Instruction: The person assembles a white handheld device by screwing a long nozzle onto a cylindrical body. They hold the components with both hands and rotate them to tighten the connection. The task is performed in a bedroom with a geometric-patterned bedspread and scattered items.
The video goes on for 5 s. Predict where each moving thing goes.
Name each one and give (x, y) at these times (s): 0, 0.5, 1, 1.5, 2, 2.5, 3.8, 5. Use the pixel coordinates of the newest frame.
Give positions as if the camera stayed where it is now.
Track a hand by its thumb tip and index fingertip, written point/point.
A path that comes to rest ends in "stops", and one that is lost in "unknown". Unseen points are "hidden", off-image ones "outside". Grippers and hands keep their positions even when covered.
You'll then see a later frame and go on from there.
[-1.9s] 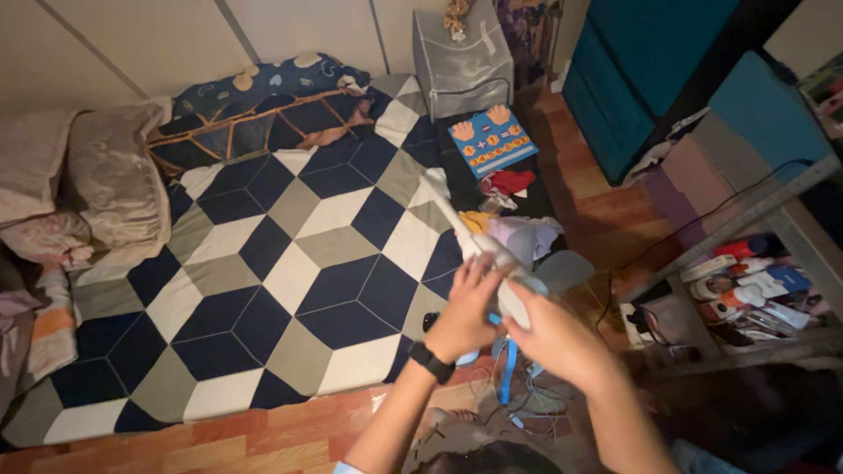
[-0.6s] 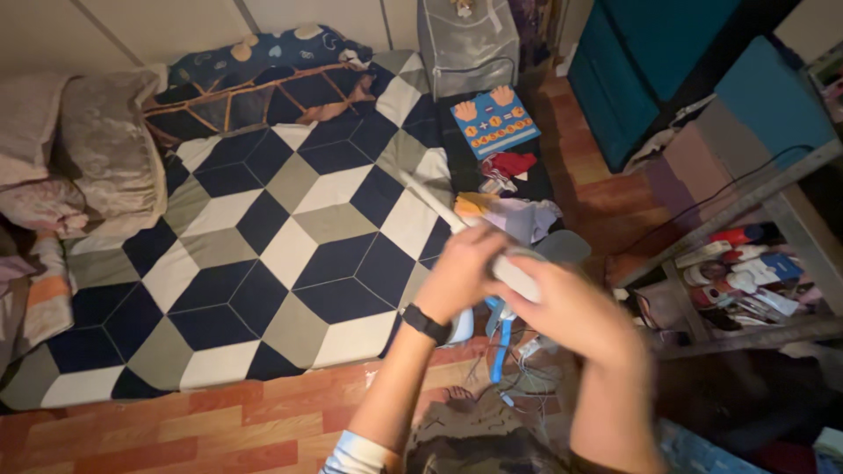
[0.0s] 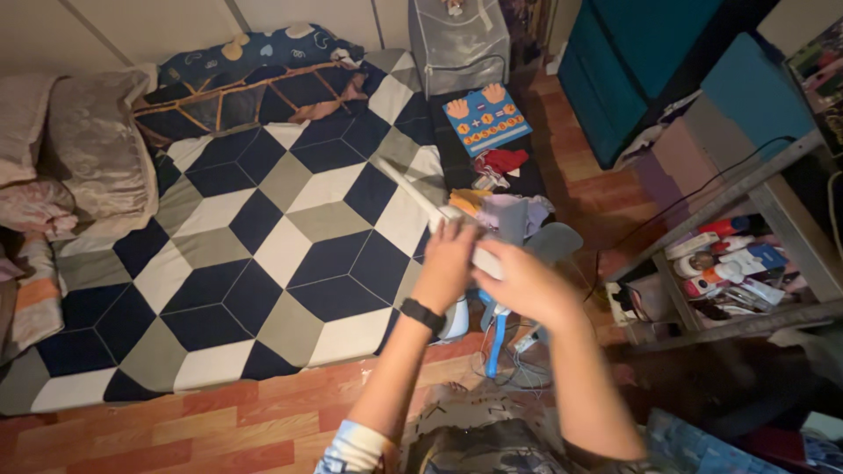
white handheld vacuum with long nozzle: (449, 220) (444, 220) (464, 232) (461, 245) (333, 284) (278, 311) (282, 280) (243, 340)
left hand: (476, 265)/(479, 230) (480, 247)/(483, 219) (499, 268)/(507, 237) (486, 270)/(477, 240) (337, 324)/(351, 318) (276, 362)/(260, 371) (277, 330)/(268, 337) (230, 412)/(206, 422)
right hand: (473, 277)/(476, 250) (474, 259)/(477, 236) (492, 286)/(487, 256) (475, 322)/(470, 294) (347, 329)/(327, 306) (287, 357)/(266, 328) (267, 316)/(245, 289) (190, 413)/(197, 353)

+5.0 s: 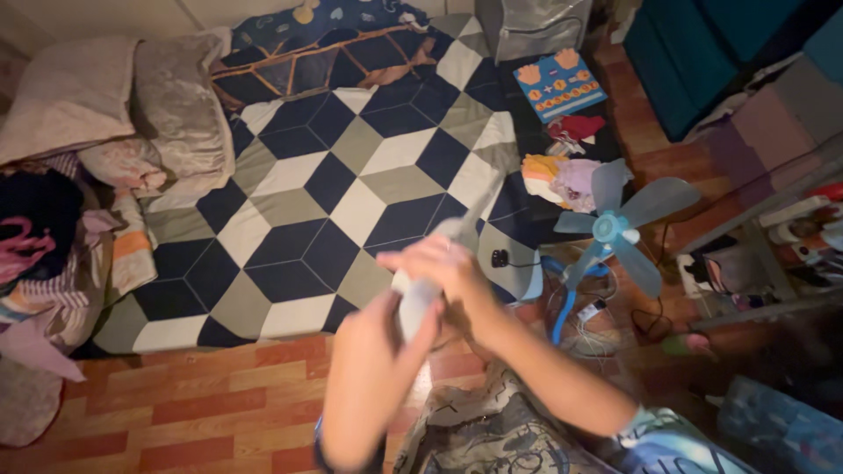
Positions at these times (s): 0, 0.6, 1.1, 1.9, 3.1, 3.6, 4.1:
white handheld vacuum with long nozzle: (447, 245) (426, 255) (392, 264) (399, 241) (399, 294) (403, 302) (386, 284)
left hand: (440, 311)/(405, 322) (425, 303)/(399, 305) (393, 307)/(364, 309) (390, 277)/(367, 278) (370, 351)/(349, 344) (356, 370)/(341, 356) (353, 342)/(329, 333)
right hand: (418, 304)/(386, 259) (392, 308)/(375, 282) (366, 310)/(347, 287) (371, 281)/(353, 263) (356, 341)/(341, 319) (354, 352)/(338, 336) (333, 339)/(332, 318)

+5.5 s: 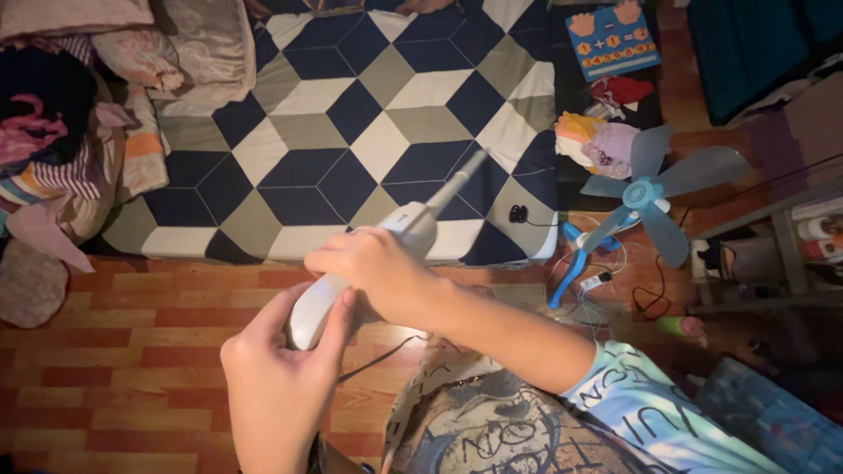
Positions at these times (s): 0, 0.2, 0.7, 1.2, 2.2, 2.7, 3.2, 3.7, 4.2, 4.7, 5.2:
white handheld vacuum with long nozzle: (402, 233) (411, 248) (408, 250) (374, 216) (441, 208) (372, 182) (437, 172) (393, 154) (430, 134) (436, 142) (480, 148)
left hand: (348, 295)/(319, 284) (346, 304)/(319, 291) (342, 300)/(315, 287) (358, 270)/(322, 259) (402, 254)/(383, 244) (365, 243)/(341, 238) (415, 226)/(394, 221) (379, 211)/(361, 204) (422, 190)/(402, 198) (422, 208)/(409, 198) (505, 216)/(479, 204)
right hand: (327, 300)/(321, 274) (326, 306)/(326, 281) (335, 292)/(319, 278) (329, 272)/(325, 254) (392, 247)/(380, 233) (343, 251)/(333, 233) (389, 231)/(384, 213) (371, 223)/(351, 208) (397, 199)/(388, 183) (411, 200)/(397, 192) (464, 192)/(479, 138)

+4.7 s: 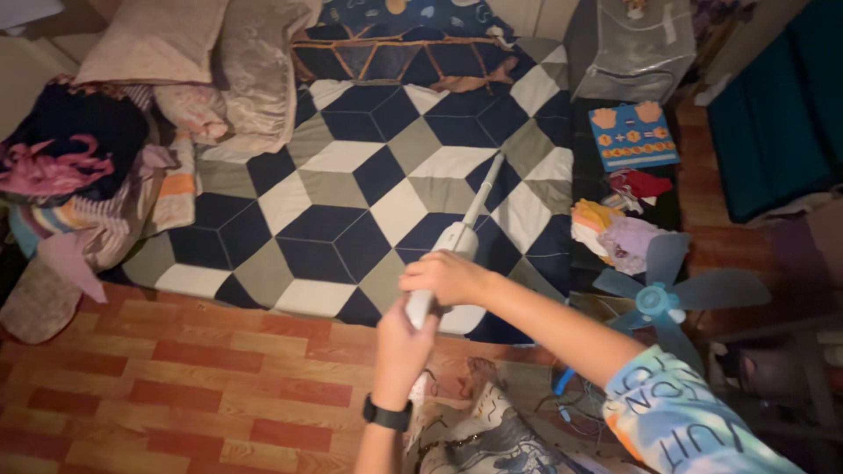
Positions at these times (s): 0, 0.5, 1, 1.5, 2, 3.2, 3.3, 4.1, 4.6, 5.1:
white handheld vacuum with long nozzle: (452, 248) (494, 265) (508, 196) (530, 222) (528, 177) (505, 182) (494, 174) (471, 190) (463, 161) (459, 182)
left hand: (433, 312)/(421, 298) (512, 343)/(488, 323) (529, 226)/(508, 221) (567, 276)/(553, 260) (554, 219)/(535, 215) (546, 216)/(525, 225) (527, 205)/(509, 214) (507, 228)/(489, 235) (491, 191)/(475, 196) (500, 216)/(482, 222)
right hand: (423, 297)/(410, 289) (474, 302)/(493, 250) (497, 216)/(526, 180) (526, 257)/(526, 216) (525, 198)/(530, 170) (511, 218)/(509, 173) (497, 202)/(494, 168) (476, 223)/(472, 182) (472, 186)/(472, 158) (468, 211)/(461, 173)

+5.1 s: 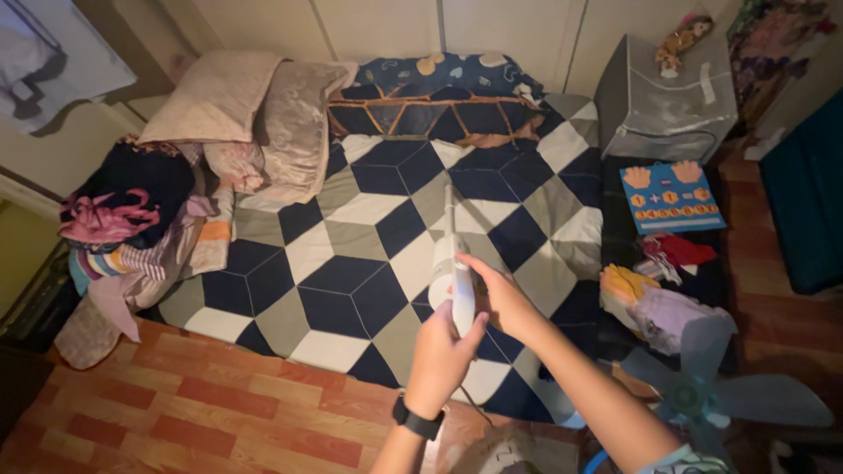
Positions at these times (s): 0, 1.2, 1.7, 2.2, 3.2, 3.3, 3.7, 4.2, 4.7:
white handheld vacuum with long nozzle: (450, 270) (461, 262) (451, 237) (447, 254) (449, 234) (450, 220) (461, 252) (500, 314) (439, 348)
left hand: (487, 317)/(471, 318) (493, 316)/(470, 309) (477, 274)/(457, 272) (484, 299)/(462, 301) (475, 270)/(464, 262) (471, 252)/(455, 242) (493, 304)/(487, 290) (529, 397)/(521, 373) (482, 431)/(476, 398)
right hand: (463, 296)/(457, 256) (477, 282)/(475, 254) (460, 254)/(461, 228) (461, 282)/(458, 246) (460, 253)/(466, 229) (460, 237)/(466, 216) (455, 254)/(467, 229) (483, 331)/(507, 294) (435, 371)/(442, 337)

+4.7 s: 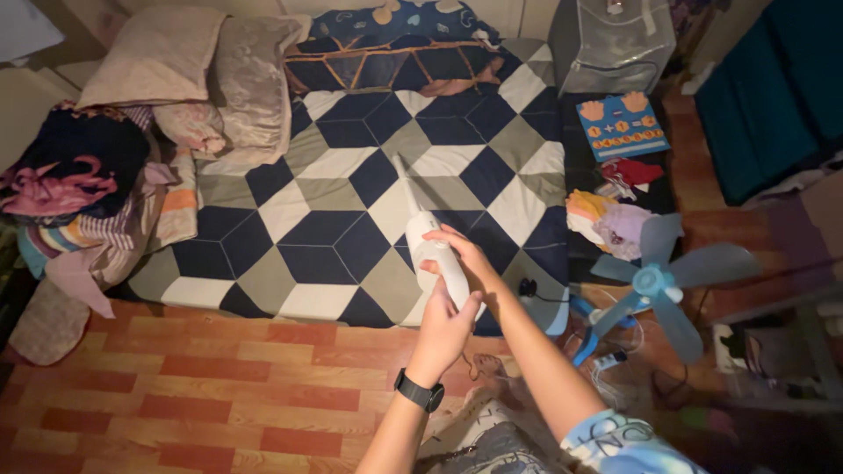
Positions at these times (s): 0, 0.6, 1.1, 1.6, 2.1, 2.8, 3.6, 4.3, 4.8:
white handheld vacuum with long nozzle: (429, 242) (467, 255) (435, 260) (503, 279) (420, 285) (448, 296) (414, 284) (411, 288) (431, 293)
left hand: (479, 295)/(469, 275) (500, 318)/(487, 286) (502, 312)/(444, 271) (548, 353)/(519, 301) (468, 339)/(430, 300) (489, 366)/(459, 312) (412, 334)/(394, 307) (426, 343)/(398, 313) (428, 343)/(409, 313)
right hand: (426, 269)/(429, 238) (457, 264)/(468, 245) (440, 271)/(442, 251) (501, 281)/(518, 255) (418, 298)/(430, 257) (469, 269)/(446, 278) (422, 249)/(424, 249) (425, 250)/(408, 264) (450, 257)/(443, 259)

